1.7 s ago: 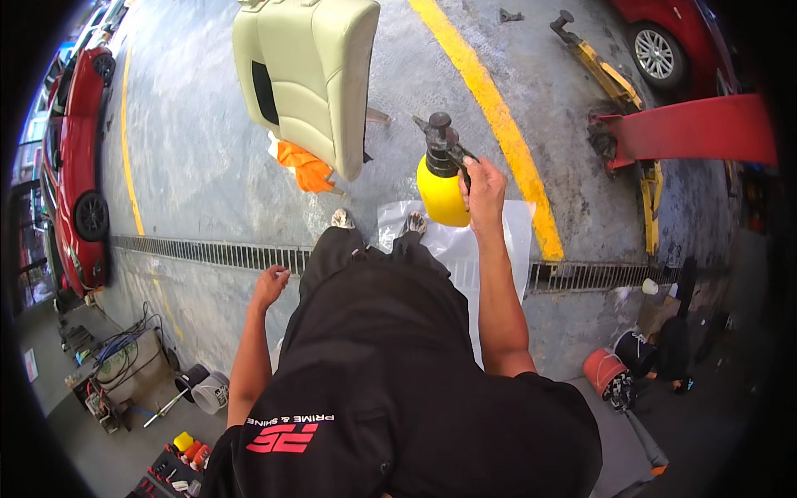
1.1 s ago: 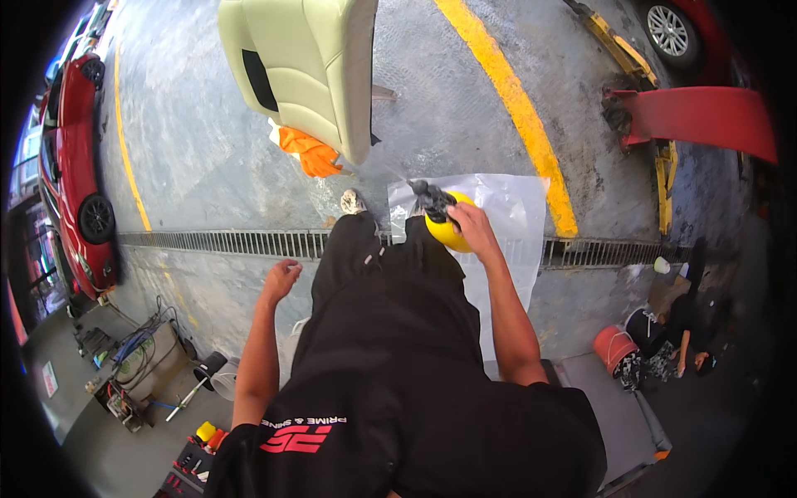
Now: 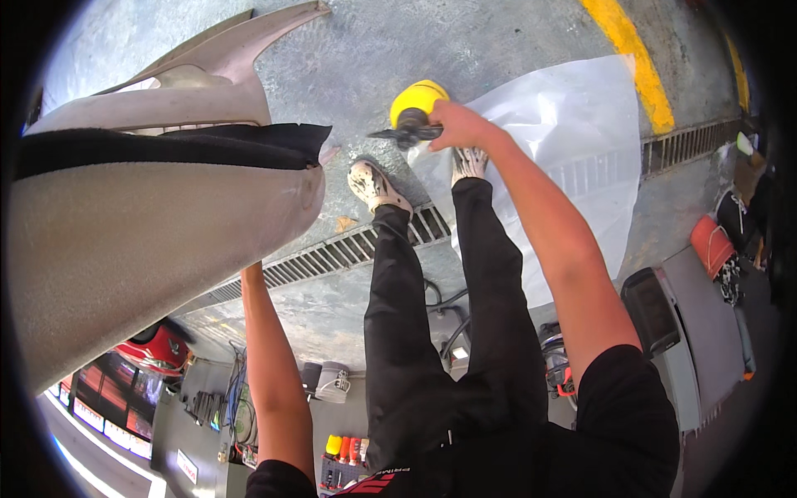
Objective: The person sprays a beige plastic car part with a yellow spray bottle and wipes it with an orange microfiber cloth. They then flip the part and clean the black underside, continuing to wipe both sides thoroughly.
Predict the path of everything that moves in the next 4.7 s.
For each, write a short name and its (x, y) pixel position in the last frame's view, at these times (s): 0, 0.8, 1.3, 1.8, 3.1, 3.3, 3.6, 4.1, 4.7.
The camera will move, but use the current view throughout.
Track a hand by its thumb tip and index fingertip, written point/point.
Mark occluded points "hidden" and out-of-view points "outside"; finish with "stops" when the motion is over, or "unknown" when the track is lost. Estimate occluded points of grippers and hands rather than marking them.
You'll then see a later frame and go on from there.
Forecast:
orange microfiber cloth: (258, 224) (321, 200) (130, 21) (245, 110) (300, 201) (309, 221) (300, 224) (263, 190) (303, 169)
beige car seat backrest: (149, 237) hidden hidden hidden (74, 134) (74, 151) (63, 151) (58, 144) (84, 127)
right hand: (429, 148)/(432, 126) (250, 295)/(245, 215) unknown

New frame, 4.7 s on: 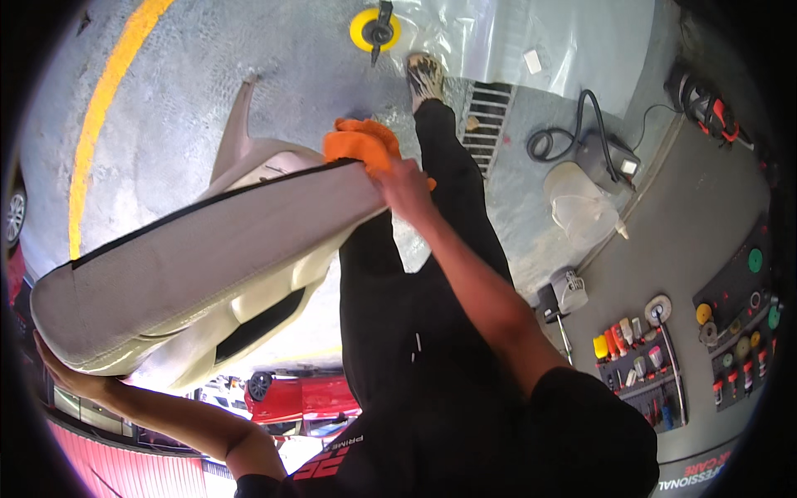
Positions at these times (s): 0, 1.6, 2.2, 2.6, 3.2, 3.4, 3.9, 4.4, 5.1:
orange microfiber cloth: (364, 147) (385, 132) (414, 184) (172, 243) (307, 189) (37, 246) (383, 174) (329, 453) (283, 413)
beige car seat backrest: (205, 271) (207, 275) (206, 279) (252, 261) (185, 284) (225, 257) (203, 278) (154, 414) (201, 415)
left hand: (60, 344)/(37, 335) (60, 334)/(37, 324) (63, 341)/(40, 331) (68, 313)/(41, 309) (66, 320)/(50, 314) (51, 315)/(57, 293) (48, 307)/(59, 285) (348, 482)/(248, 395) (293, 422)/(271, 406)
right hand: (374, 181)/(377, 175) (371, 165)/(372, 175) (392, 193)/(386, 191) (141, 356)/(100, 304) (275, 278)/(263, 237) (83, 363)/(44, 330) (383, 158)/(373, 166) (410, 494)/(307, 418) (163, 444)/(139, 428)

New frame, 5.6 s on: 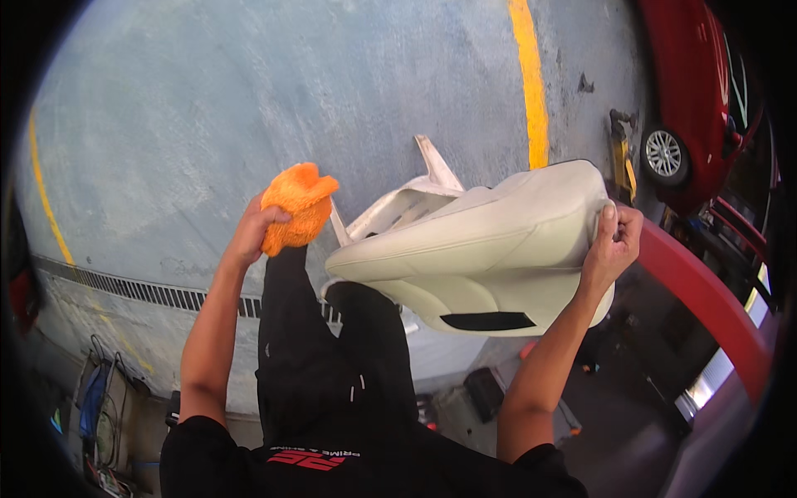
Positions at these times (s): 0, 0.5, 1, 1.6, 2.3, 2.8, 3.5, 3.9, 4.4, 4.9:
orange microfiber cloth: (298, 205) (390, 236) (406, 217) (456, 246) (354, 252) (391, 265) (344, 256) (352, 260) (350, 250) (313, 251)
beige car seat backrest: (486, 249) (492, 241) (498, 247) (499, 316) (461, 329) (472, 338) (485, 326) (489, 318) (486, 319) (483, 308)
left hand: (285, 215)/(297, 188) (410, 225)/(415, 227) (431, 226)/(430, 224) (479, 302)/(487, 272) (362, 266)/(360, 261) (404, 294)/(402, 274) (349, 269)/(361, 247) (359, 291)/(366, 266) (343, 278)/(363, 267) (316, 266)/(331, 253)
right hand: (605, 203)/(609, 220) (608, 210)/(610, 234) (613, 227)/(614, 244) (599, 356)/(601, 353) (604, 391)/(601, 369) (621, 387)/(613, 367) (650, 357)/(642, 338) (648, 344)/(640, 329) (647, 347)/(637, 332) (655, 340)/(646, 317)

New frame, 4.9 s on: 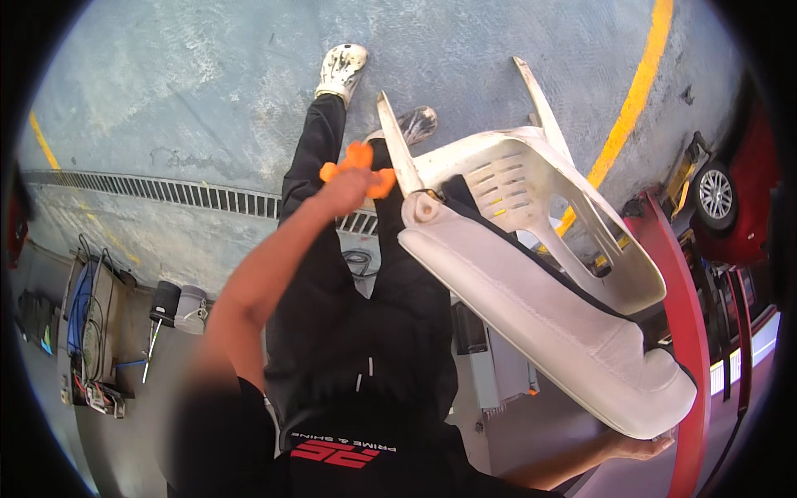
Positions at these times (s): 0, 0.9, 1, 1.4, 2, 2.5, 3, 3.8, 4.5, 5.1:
orange microfiber cloth: (359, 171) (600, 334) (562, 312) (580, 303) (627, 371) (641, 372) (648, 359) (688, 385) (670, 381) (665, 410)
beige car seat backrest: (548, 317) (573, 386) (579, 387) (602, 393) (640, 402) (657, 406) (658, 408) (640, 426) (630, 443) (628, 438)
left hand: (358, 193)/(381, 179) (573, 391)/(592, 355) (530, 384)/(553, 344) (541, 367)/(570, 334) (588, 424)/(624, 403) (596, 419)/(634, 401) (596, 405)/(634, 384) (690, 401)/(693, 366) (676, 387)/(676, 367) (669, 410)/(679, 394)
right hand: (664, 443)/(669, 415) (631, 457)/(625, 438) (622, 462)/(619, 442) (630, 461)/(623, 443) (638, 449)/(633, 433) (654, 440)/(646, 421) (653, 431)/(647, 420) (659, 423)/(646, 415) (622, 460)/(613, 453) (623, 452)/(615, 444)

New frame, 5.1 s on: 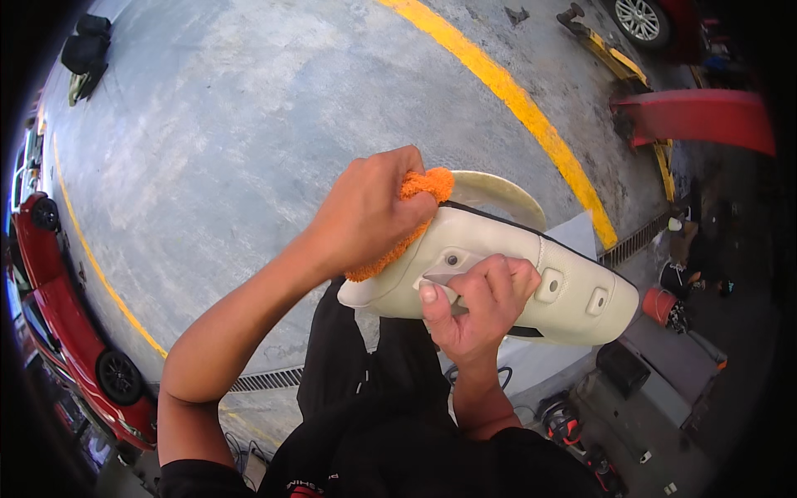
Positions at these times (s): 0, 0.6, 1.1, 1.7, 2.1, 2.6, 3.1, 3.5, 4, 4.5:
orange microfiber cloth: (408, 212) (399, 220) (391, 218) (371, 242) (376, 241) (344, 261) (417, 235) (367, 291) (430, 277) (462, 277)
beige car seat backrest: (486, 274) (484, 274) (476, 282) (467, 275) (469, 270) (440, 271) (506, 289) (551, 299) (545, 358) (540, 358)
left hand: (426, 203)/(413, 188) (417, 204)/(409, 201) (414, 187)/(415, 186) (380, 304)/(404, 287) (391, 295)/(408, 266) (349, 277)/(356, 264) (423, 301)/(428, 255) (380, 352)/(397, 334) (402, 305)/(410, 268) (486, 329)/(506, 260)
right hand: (422, 285)/(451, 293) (420, 278)/(452, 293) (431, 290)/(455, 299) (441, 297)/(467, 302) (444, 297)/(467, 302) (488, 314)/(485, 297) (483, 318)/(472, 296) (489, 290)/(496, 284) (453, 389)/(471, 393) (498, 291)/(508, 269)

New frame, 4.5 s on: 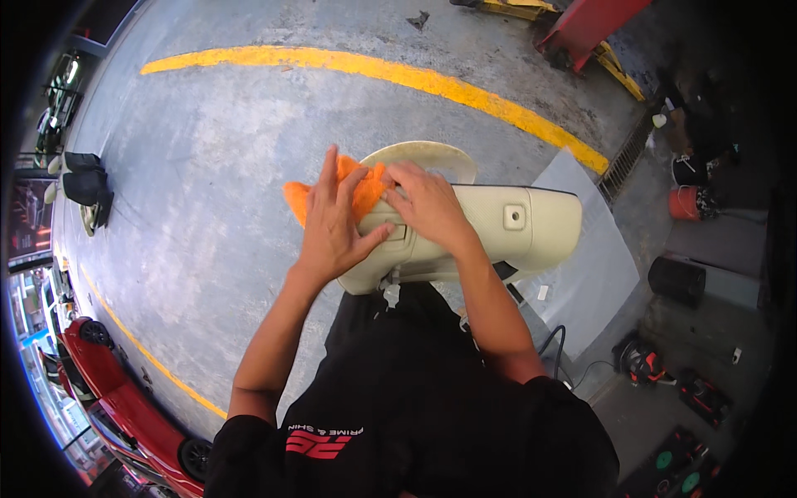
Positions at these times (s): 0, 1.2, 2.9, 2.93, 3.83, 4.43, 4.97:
orange microfiber cloth: (339, 190) (409, 171) (419, 153) (420, 153) (408, 229) (402, 238) (386, 237)
beige car seat backrest: (455, 237) (402, 218) (419, 222) (421, 224) (433, 204) (422, 210) (423, 209)
left hand: (384, 223)/(359, 171) (375, 217)/(329, 189) (381, 203)/(344, 188) (378, 200)/(343, 188) (353, 200)/(337, 183) (350, 182)/(343, 160) (347, 170)/(335, 168)
right hand: (386, 199)/(389, 184) (411, 201)/(406, 191) (428, 197)/(421, 194) (422, 193)/(417, 189) (408, 173)/(411, 161) (401, 180)/(403, 165) (377, 195)/(379, 188)

